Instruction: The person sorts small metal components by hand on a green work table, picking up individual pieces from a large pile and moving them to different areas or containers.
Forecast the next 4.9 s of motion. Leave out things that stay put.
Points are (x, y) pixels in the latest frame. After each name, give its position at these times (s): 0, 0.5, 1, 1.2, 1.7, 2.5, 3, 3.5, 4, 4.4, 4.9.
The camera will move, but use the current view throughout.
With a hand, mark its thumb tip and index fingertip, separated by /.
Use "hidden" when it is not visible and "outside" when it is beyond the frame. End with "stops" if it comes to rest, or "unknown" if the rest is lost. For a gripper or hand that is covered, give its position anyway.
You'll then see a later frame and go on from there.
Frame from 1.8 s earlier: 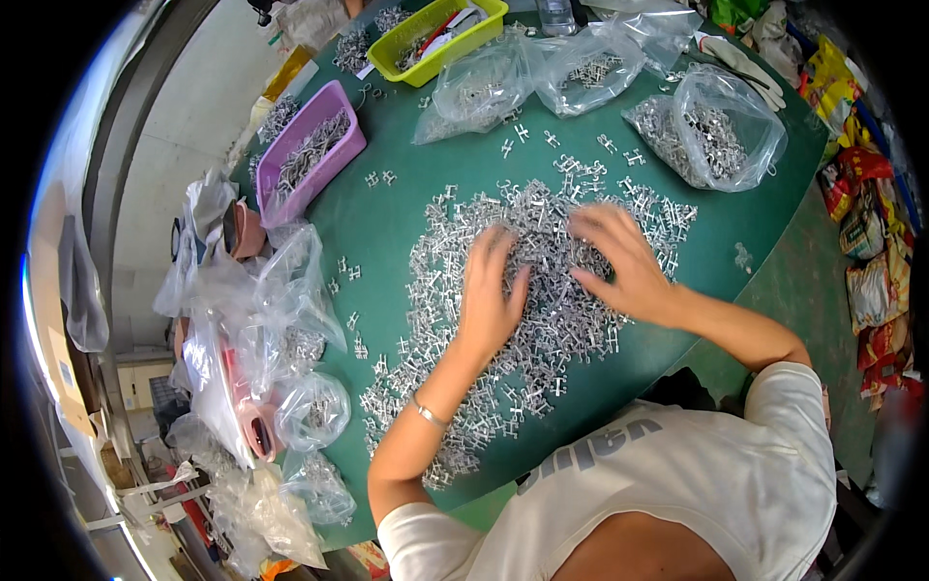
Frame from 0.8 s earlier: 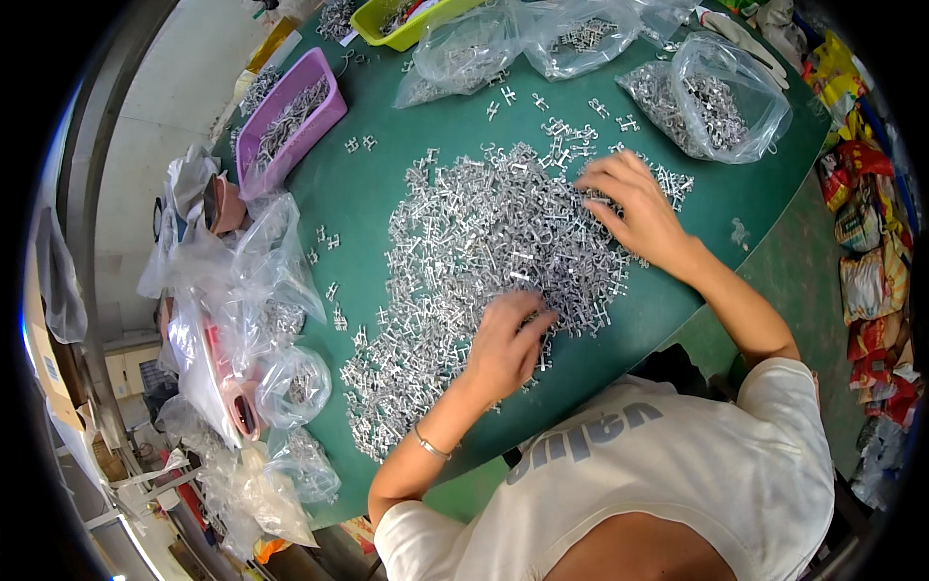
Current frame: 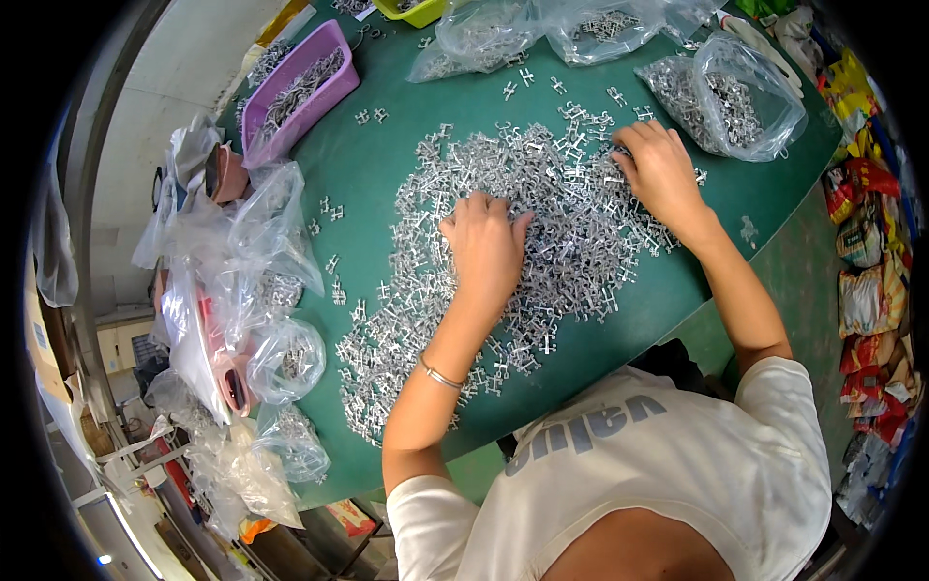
small H-shaped metal piece: hidden (478, 204) (499, 229) (525, 237) (527, 244) (541, 254) (510, 256) (495, 272) (478, 302) (431, 349) (365, 458)
left hand: (520, 219)/(507, 204) (483, 206)/(476, 192) (500, 238)/(494, 202) (519, 247)/(518, 216) (520, 254)/(512, 224) (525, 263)/(508, 244) (509, 260)/(507, 239) (521, 271)/(505, 246) (499, 299)/(480, 288) (448, 345)/(429, 319) (363, 455)/(352, 443)
right hand: (615, 155)/(621, 149) (563, 202)/(561, 183) (572, 218)/(561, 194) (535, 256)/(526, 228) (547, 256)/(543, 229) (558, 251)/(555, 265) (574, 209)/(575, 227) (611, 191)/(608, 174) (603, 225)/(608, 217) (583, 255)/(577, 238) (599, 222)/(593, 213)

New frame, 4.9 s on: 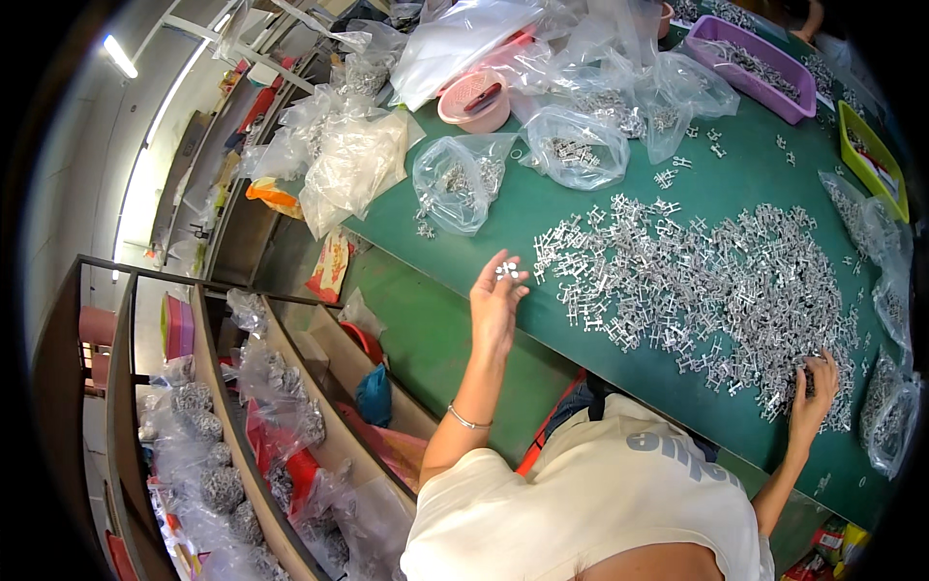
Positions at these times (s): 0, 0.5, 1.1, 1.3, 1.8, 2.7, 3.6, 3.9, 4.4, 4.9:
pile of small silver metal parts: (718, 290) (718, 290) (736, 296) stops
small H-shaped metal piece: (507, 272) (582, 61) hidden hidden hidden hidden hidden hidden hidden hidden
handful of small metal parts: hidden hidden hidden hidden hidden (671, 348) (685, 322) (670, 326) (665, 347) (640, 363)
left hand: (514, 269)/(512, 251) (575, 72)/(575, 56) (677, 333)/(700, 300) (669, 329)/(684, 304) (677, 293)/(681, 269) (667, 365)/(684, 343) (687, 330)/(692, 307) (683, 329)/(686, 310) (679, 330)/(687, 330) (658, 344)/(669, 333)
right hand: (805, 371)/(810, 363) (799, 373)/(805, 367) (767, 374)/(797, 348) (723, 385)/(745, 352) (771, 347)/(791, 329) (743, 388)/(761, 364) (727, 381)/(744, 362) (739, 380)/(755, 373) (744, 368)/(748, 364) (709, 332)/(716, 323)

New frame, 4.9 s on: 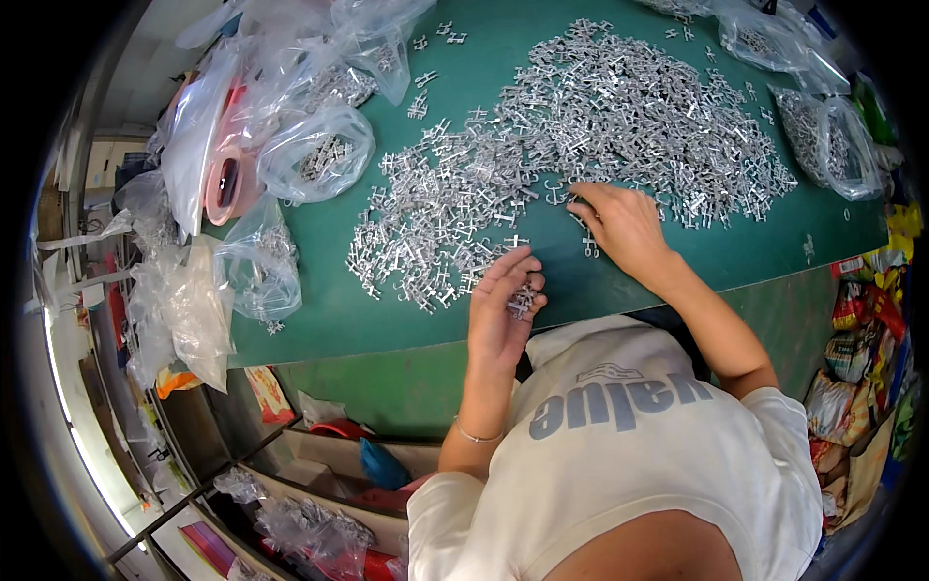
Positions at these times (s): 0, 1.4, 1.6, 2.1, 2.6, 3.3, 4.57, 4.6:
handful of small metal parts: (521, 298) (398, 190) (387, 195) (375, 234) (430, 241) hidden (404, 264) (404, 264)
handful of small metal parts: hidden (480, 137) (494, 145) (498, 171) (512, 201) (524, 188) (493, 203) (492, 204)
left hand: (523, 267)/(529, 245) (411, 186)/(398, 181) (401, 184)/(392, 181) (391, 219)/(387, 215) (455, 224)/(452, 211) (325, 185)/(330, 176) (426, 240)/(427, 237) (427, 239)/(427, 236)
right hand: (571, 210)/(571, 196) (477, 129)/(477, 141) (487, 137)/(485, 144) (492, 170)/(485, 159) (489, 221)/(477, 204) (495, 199)/(505, 213) (493, 158)/(464, 182) (491, 166)/(464, 183)

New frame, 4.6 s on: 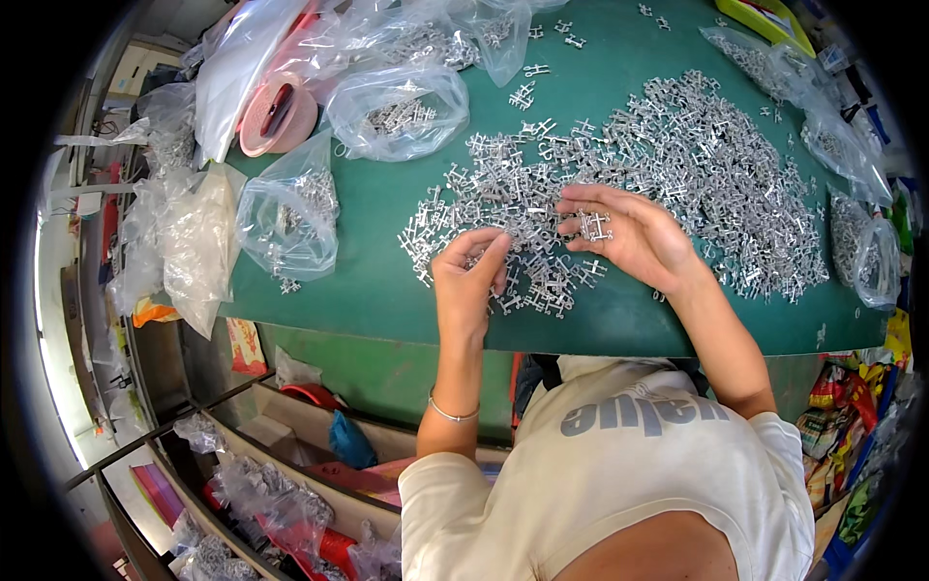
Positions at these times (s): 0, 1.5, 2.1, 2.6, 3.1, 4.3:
handful of small metal parts: (473, 259) (517, 273) (527, 275) (525, 280) (536, 304) (536, 305)
handful of small metal parts: (592, 227) (573, 252) (587, 251) (628, 244) (641, 253) (605, 268)
left hand: (507, 239)/(506, 235) (552, 259)/(549, 259) (561, 262)/(558, 263) (560, 261)/(551, 259) (561, 260)/(556, 262) (568, 269)/(561, 266)
right hand: (606, 190)/(567, 195) (595, 251)/(582, 243) (600, 260)/(591, 248) (597, 247)/(592, 237) (609, 251)/(599, 243) (610, 267)/(604, 255)

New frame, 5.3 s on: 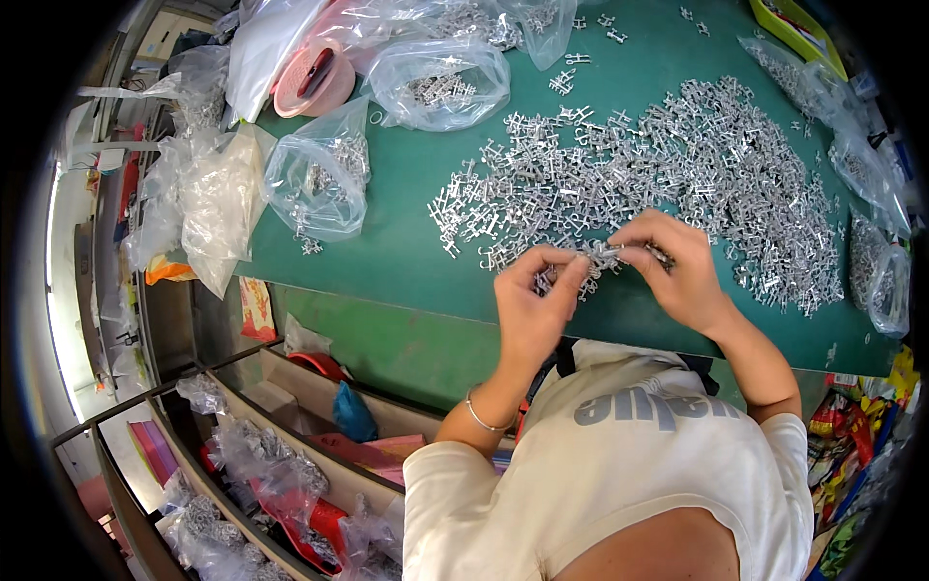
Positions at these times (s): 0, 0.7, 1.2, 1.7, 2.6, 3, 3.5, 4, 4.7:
handful of small metal parts: (546, 279) (537, 275) (542, 280) (547, 291) (523, 298) (524, 278) (522, 297) (505, 279) (505, 286)
handful of small metal parts: (656, 256) (632, 242) (611, 256) (656, 253) (624, 268) (629, 236) (620, 270) (600, 246) (552, 265)
left hand: (582, 264)/(578, 267) (572, 258)/(576, 261) (580, 261)/(579, 263) (580, 262)/(576, 259) (550, 265)/(547, 263) (559, 261)/(558, 262) (540, 260)/(541, 263) (537, 259)/(538, 259) (517, 256)/(513, 257)
right hand: (624, 255)/(617, 242) (630, 257)/(618, 247) (633, 257)/(624, 246) (627, 254)/(626, 243) (603, 268)/(597, 257) (606, 256)/(603, 246) (589, 269)/(584, 262) (577, 254)/(575, 252) (558, 269)/(561, 259)

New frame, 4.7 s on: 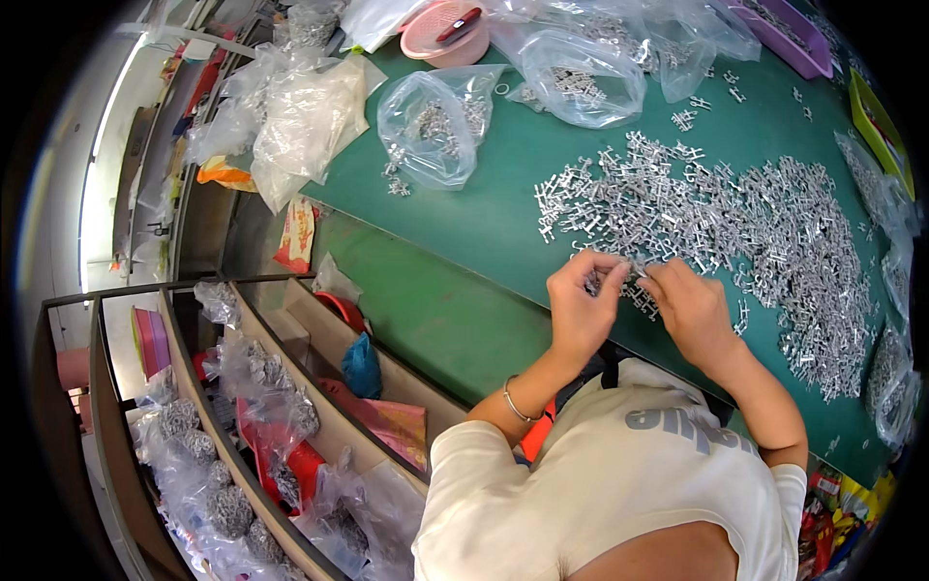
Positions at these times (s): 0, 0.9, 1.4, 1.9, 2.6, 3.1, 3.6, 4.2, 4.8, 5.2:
handful of small metal parts: (594, 282) (394, 210) hidden hidden hidden hidden hidden hidden hidden hidden
small H-shaped metal piece: hidden hidden hidden hidden (625, 171) (650, 206) (688, 247) hidden hidden hidden
left hand: (614, 257)/(609, 258) (399, 188)/(401, 183) (640, 178)/(633, 159) (639, 178)/(631, 165) (635, 181)/(634, 160) (659, 207)/(655, 204) (683, 246)/(681, 237) (602, 133)/(604, 127) (644, 230)/(644, 204) (659, 236)/(655, 219)
right hand: (649, 281)/(654, 273) (666, 197)/(672, 185) (703, 226)/(700, 216) (721, 270)/(716, 257) (743, 242)/(748, 226) (714, 259)/(717, 254) (696, 251)/(700, 248) (725, 239)/(712, 241) (704, 264)/(718, 258) (738, 255)/(730, 262)

